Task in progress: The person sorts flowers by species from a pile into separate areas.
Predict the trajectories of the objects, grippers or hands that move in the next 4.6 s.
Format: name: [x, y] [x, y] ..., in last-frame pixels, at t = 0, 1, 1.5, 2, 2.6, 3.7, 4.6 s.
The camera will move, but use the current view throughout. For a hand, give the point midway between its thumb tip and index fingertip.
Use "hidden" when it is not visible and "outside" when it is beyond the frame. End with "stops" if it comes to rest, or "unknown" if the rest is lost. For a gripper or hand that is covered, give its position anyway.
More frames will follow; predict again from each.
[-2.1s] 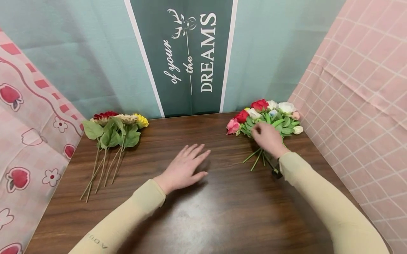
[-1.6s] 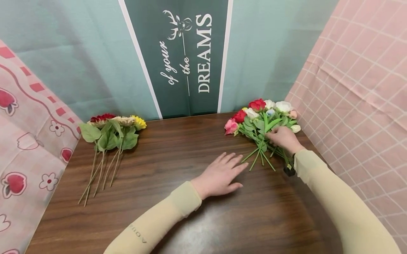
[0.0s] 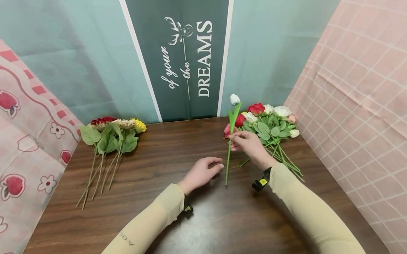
pale blue tulip: [231, 135] [199, 142] [157, 147] stops
left hand: [227, 165] [203, 167] [160, 168] [158, 165] [170, 156] [258, 184] [256, 186]
right hand: [235, 137] [203, 144] [185, 151] [184, 156] [218, 140] [285, 140] [285, 143]

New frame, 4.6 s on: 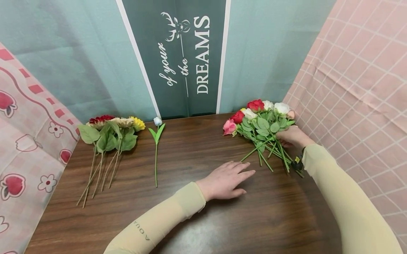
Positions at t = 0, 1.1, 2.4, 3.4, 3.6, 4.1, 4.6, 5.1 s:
white rose: [281, 128] [238, 122] [194, 139] [198, 142] [195, 139] stops
left hand: [255, 183] [232, 161] [202, 171] [200, 167] [205, 159] [244, 169] [262, 183] [259, 183]
right hand: [284, 140] [242, 132] [213, 140] [233, 138] [249, 132] [285, 134] [289, 152] [290, 152]

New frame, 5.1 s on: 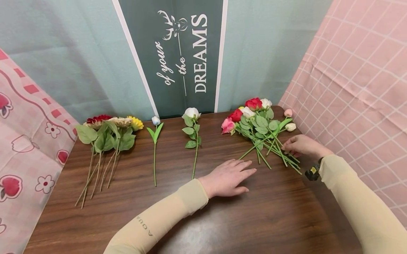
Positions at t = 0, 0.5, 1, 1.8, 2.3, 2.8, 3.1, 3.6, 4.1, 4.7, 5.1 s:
red rose: [265, 128] [268, 126] [228, 118] [186, 129] [194, 137] [196, 140] stops
cream tulip: [271, 137] [271, 137] [271, 137] [271, 137] [271, 137] [271, 137] [271, 137] [271, 137] [272, 137] [271, 136] [271, 128]
left hand: [257, 182] [250, 176] [223, 139] [192, 140] [196, 149] [193, 149] [201, 141] [240, 161] [256, 183] [254, 184] [246, 174]
right hand: [289, 150] [287, 146] [239, 147] [198, 156] [211, 151] [225, 149] [248, 137] [284, 130] [284, 134] [286, 130] [286, 120]

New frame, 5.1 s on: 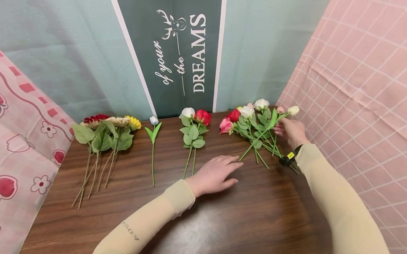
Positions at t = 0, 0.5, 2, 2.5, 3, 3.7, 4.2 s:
cream tulip: [269, 128] [237, 126] [146, 138] [154, 144] [160, 146] stops
left hand: [245, 173] [220, 149] [150, 149] [156, 154] [162, 144] [238, 162] [259, 182]
right hand: [284, 120] [249, 110] [184, 139] [179, 157] [215, 139] [286, 127] [284, 130]

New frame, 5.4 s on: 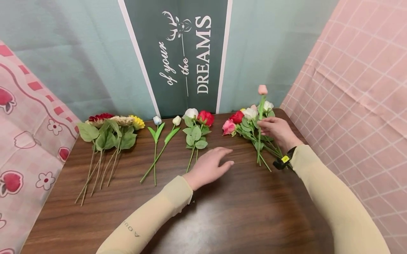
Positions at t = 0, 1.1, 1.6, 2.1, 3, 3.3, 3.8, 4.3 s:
pink tulip: [260, 124] [198, 134] [169, 142] [165, 146] stops
white rose: [270, 115] [270, 115] [270, 115] [270, 115] [270, 115] [270, 115] [268, 128] [271, 130]
left hand: [238, 157] [204, 156] [176, 158] [170, 160] [210, 152] [236, 166] [254, 186] unknown
right hand: [264, 122] [201, 136] [194, 141] [190, 152] [256, 125] [280, 128] [279, 136] [281, 138]

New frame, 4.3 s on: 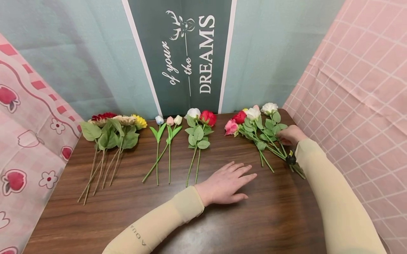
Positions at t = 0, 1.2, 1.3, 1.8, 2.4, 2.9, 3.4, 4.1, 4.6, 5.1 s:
white rose: [276, 131] [227, 122] [222, 122] [212, 130] [206, 133] [204, 136] stops
ivory white rose: [262, 131] [262, 131] [262, 131] [262, 131] [262, 131] [262, 131] [262, 131] [262, 131] [276, 130] [289, 125]
right hand: [284, 138] [231, 128] [225, 130] [215, 134] [220, 134] [229, 135] [245, 131] [275, 140] [281, 141] [290, 131]

